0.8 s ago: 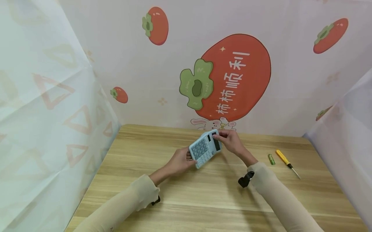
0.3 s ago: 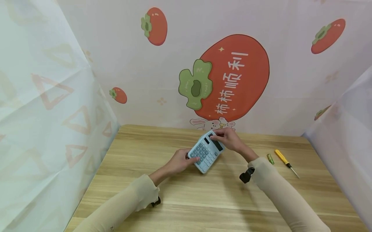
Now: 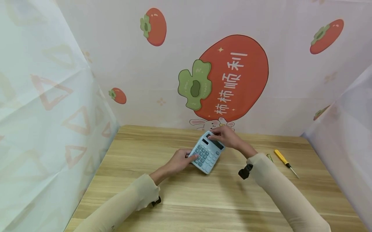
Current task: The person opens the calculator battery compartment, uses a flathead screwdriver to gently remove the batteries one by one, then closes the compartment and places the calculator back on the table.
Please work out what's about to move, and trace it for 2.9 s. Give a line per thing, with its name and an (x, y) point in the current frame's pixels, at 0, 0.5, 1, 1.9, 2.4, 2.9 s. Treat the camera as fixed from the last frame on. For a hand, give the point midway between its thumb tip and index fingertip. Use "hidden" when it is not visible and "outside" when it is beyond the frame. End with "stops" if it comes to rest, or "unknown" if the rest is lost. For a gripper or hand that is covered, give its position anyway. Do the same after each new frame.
right hand: (205, 137) (202, 138) (201, 141) (194, 140) stops

